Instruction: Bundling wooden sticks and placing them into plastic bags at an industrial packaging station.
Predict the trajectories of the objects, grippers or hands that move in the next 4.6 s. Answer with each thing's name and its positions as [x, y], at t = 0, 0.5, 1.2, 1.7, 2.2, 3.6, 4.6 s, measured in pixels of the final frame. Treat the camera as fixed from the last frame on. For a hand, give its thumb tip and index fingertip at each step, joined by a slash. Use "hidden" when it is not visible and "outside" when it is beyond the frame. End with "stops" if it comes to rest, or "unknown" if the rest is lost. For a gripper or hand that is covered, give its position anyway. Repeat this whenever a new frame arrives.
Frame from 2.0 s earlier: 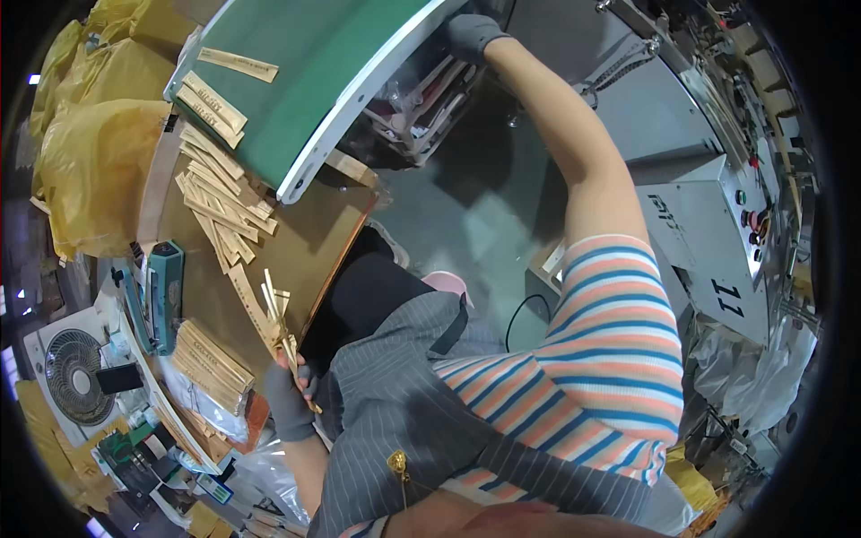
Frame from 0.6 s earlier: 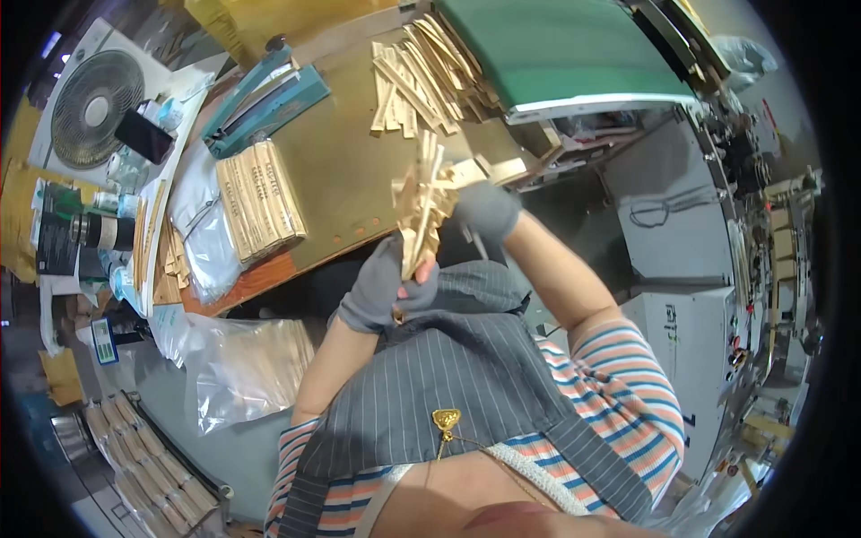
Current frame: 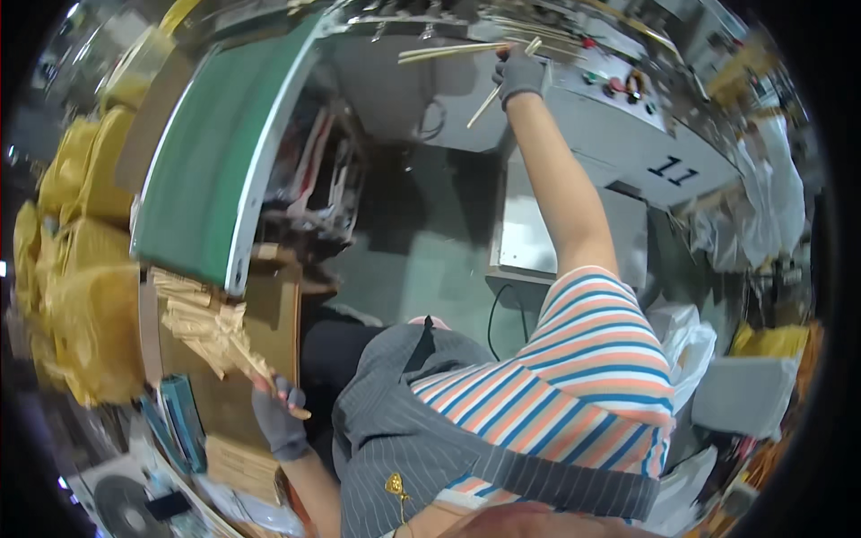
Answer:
crumpled brown paper wrappers: [235, 348] [236, 366] [155, 407] hidden hidden hidden hidden
bundle of paper-sleeved chopsticks: [188, 309] [188, 309] [188, 309] [188, 309] [223, 265] [176, 408] [305, 455]
left hand: [250, 374]/[272, 375] [259, 380]/[264, 383] [159, 405]/[166, 395] [193, 411]/[188, 405] [265, 521]/[262, 525] [201, 426]/[173, 420] [278, 477]/[270, 477]
right hand: [507, 44]/[496, 48] [507, 45]/[525, 32] [503, 19]/[497, 4] [188, 330]/[163, 305] [190, 266]/[189, 221] [187, 427]/[166, 402] [246, 466]/[252, 463]

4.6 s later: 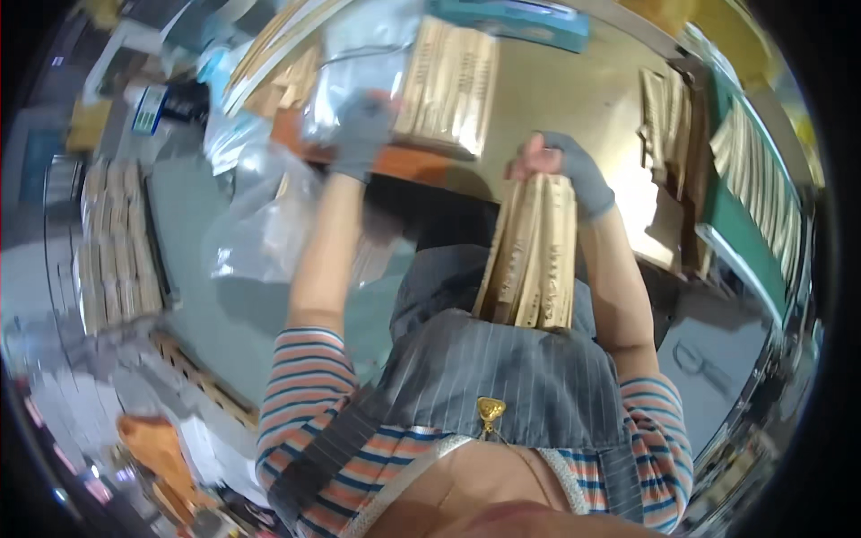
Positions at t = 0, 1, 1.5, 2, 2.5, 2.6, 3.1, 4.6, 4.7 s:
bundle of paper-sleeved chopsticks: [534, 252] [529, 266] [569, 195] [604, 116] [557, 128] [529, 135] [507, 91] hidden hidden
small clear plastic bag: [357, 101] [591, 141] [604, 204] [627, 119] [589, 112] [549, 117] [512, 74] hidden hidden
left hand: [414, 137]/[408, 122] [560, 212]/[542, 209] [595, 167]/[569, 159] [597, 47]/[592, 42] [613, 69]/[605, 37] [567, 103]/[561, 85] [512, 31]/[509, 39] [730, 209]/[716, 176] [725, 201]/[707, 166]
right hand: [535, 159]/[528, 164] [611, 195]/[578, 175] [662, 187]/[669, 178] [700, 120]/[694, 114] [629, 87]/[633, 92] [584, 39]/[593, 41] outside unknown

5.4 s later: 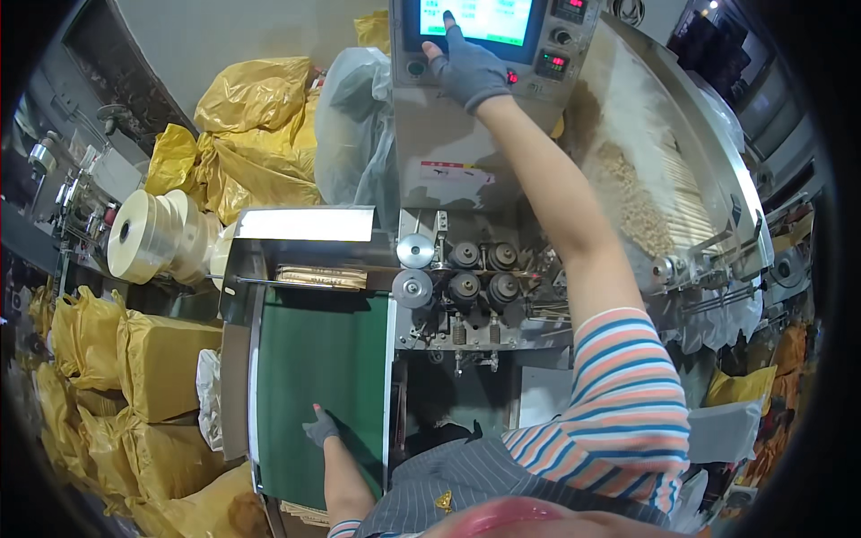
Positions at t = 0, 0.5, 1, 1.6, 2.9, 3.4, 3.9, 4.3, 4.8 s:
bundle of paper-sleeved chopsticks: [307, 514] [307, 514] [307, 514] [307, 514] [307, 514] [307, 514] [330, 515] [342, 533] outside
left hand: [315, 405]/[305, 426] [315, 401]/[305, 423] [316, 397]/[302, 419] [315, 398]/[300, 420] [319, 402]/[305, 413] [314, 465]/[301, 474] [332, 536]/[333, 534] [323, 534]/[323, 524] outside
right hand: [424, 49]/[451, 18] [439, 42]/[477, 16] [440, 55]/[474, 23] [435, 63]/[474, 34] [479, 63]/[513, 45] [318, 474]/[298, 447] [309, 507]/[297, 482] [326, 530]/[327, 523] outside

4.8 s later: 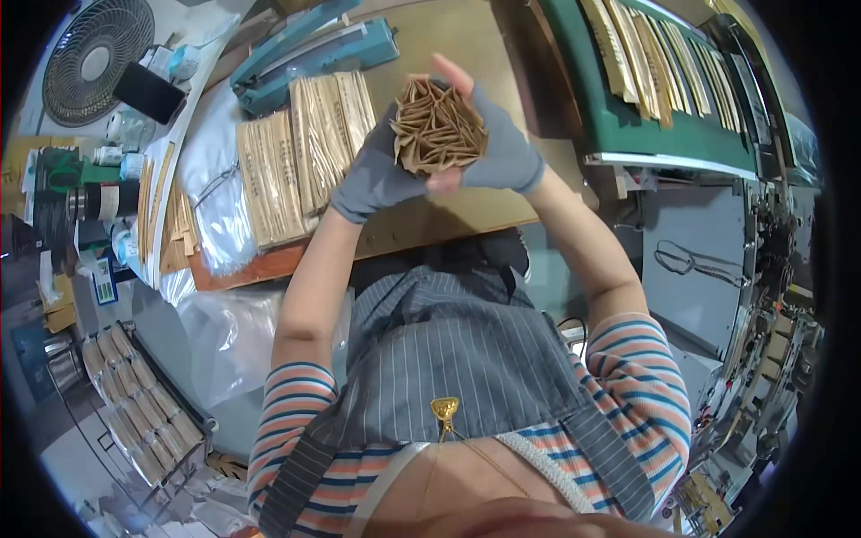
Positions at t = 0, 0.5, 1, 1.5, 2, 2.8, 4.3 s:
teal heat sealer with lever: [313, 61] [313, 61] [313, 61] [313, 61] [313, 61] [313, 61] [294, 53]
bundle of paper-sleeved chopsticks: [437, 125] [423, 290] [415, 288] [439, 295] [441, 264] [466, 138] [341, 137]
small clear plastic bag: hidden hidden [224, 208] [343, 191] [432, 237] [461, 120] [340, 131]
left hand: [449, 179]/[434, 95] [395, 269]/[419, 217] [192, 210]/[207, 209] [323, 157]/[337, 168] [433, 311]/[411, 317] [375, 92]/[381, 76] [307, 83]/[313, 86]
right hand: [439, 183]/[440, 61] [379, 237]/[352, 229] [365, 216]/[343, 202] [414, 207]/[378, 185] [468, 286]/[460, 266] [552, 107]/[552, 91] [339, 16]/[350, 10]

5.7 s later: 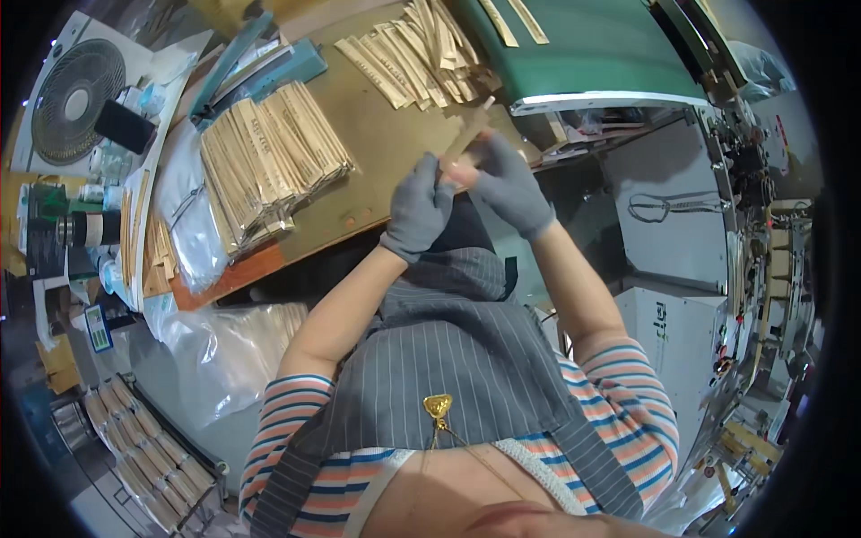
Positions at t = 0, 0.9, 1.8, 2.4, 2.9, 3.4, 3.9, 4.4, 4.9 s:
teal heat sealer with lever: [256, 77] [229, 79] [245, 84] [260, 73] stops
single paper-sleeved chopstick pair: [464, 137] [294, 96] [287, 106] [341, 92] hidden hidden hidden hidden hidden
bundle of paper-sleeved chopsticks: [414, 61] [414, 61] [414, 61] [406, 59] [394, 83] [366, 66] [370, 234] [341, 271] [376, 255]
small clear plastic bag: hidden hidden hidden hidden hidden hidden hidden [192, 244] [279, 187]
left hand: [453, 178]/[440, 160] [297, 110]/[303, 117] [287, 104]/[295, 114] [332, 82]/[343, 92] [380, 55]/[388, 71] [384, 114]/[358, 57] [356, 214]/[355, 179] [164, 243]/[169, 242] [261, 154]/[272, 167]
right hand: [459, 163]/[459, 150] [263, 24]/[280, 10] [276, 33]/[287, 31] [397, 24]/[428, 3] [390, 61]/[396, 69] [378, 103]/[370, 27] [331, 162]/[312, 166] [304, 194]/[287, 183] [344, 179]/[316, 167]

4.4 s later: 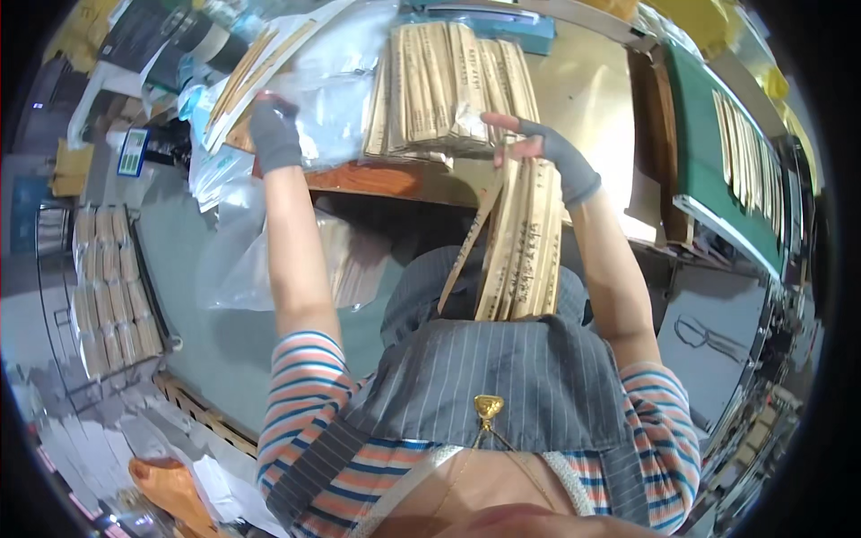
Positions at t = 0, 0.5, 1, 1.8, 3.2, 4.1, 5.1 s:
teal heat sealer with lever: [484, 23] [484, 23] [484, 23] [484, 23] [485, 13] [466, 28] [466, 28]
bundle of paper-sleeved chopsticks: [519, 239] [582, 249] [576, 257] [674, 143] [505, 73] [335, 195] [311, 265]
small clear plastic bag: [320, 114] [521, 126] [588, 241] [648, 122] [504, 72] [330, 180] [311, 265]
large clear plastic sack of chopstick packs: [289, 253] [289, 253] hidden hidden hidden [283, 267] [305, 267]
left hand: [290, 95]/[297, 98] [501, 84]/[495, 102] [528, 272]/[503, 272] [653, 72]/[644, 76] [492, 34]/[484, 43] [224, 232]/[222, 232] [270, 335]/[256, 334]
right hand: [522, 149]/[492, 125] [571, 164]/[548, 135] [567, 269]/[554, 271] [701, 110]/[714, 94] outside/[548, 7] [390, 161]/[374, 149] [427, 58]/[440, 67]

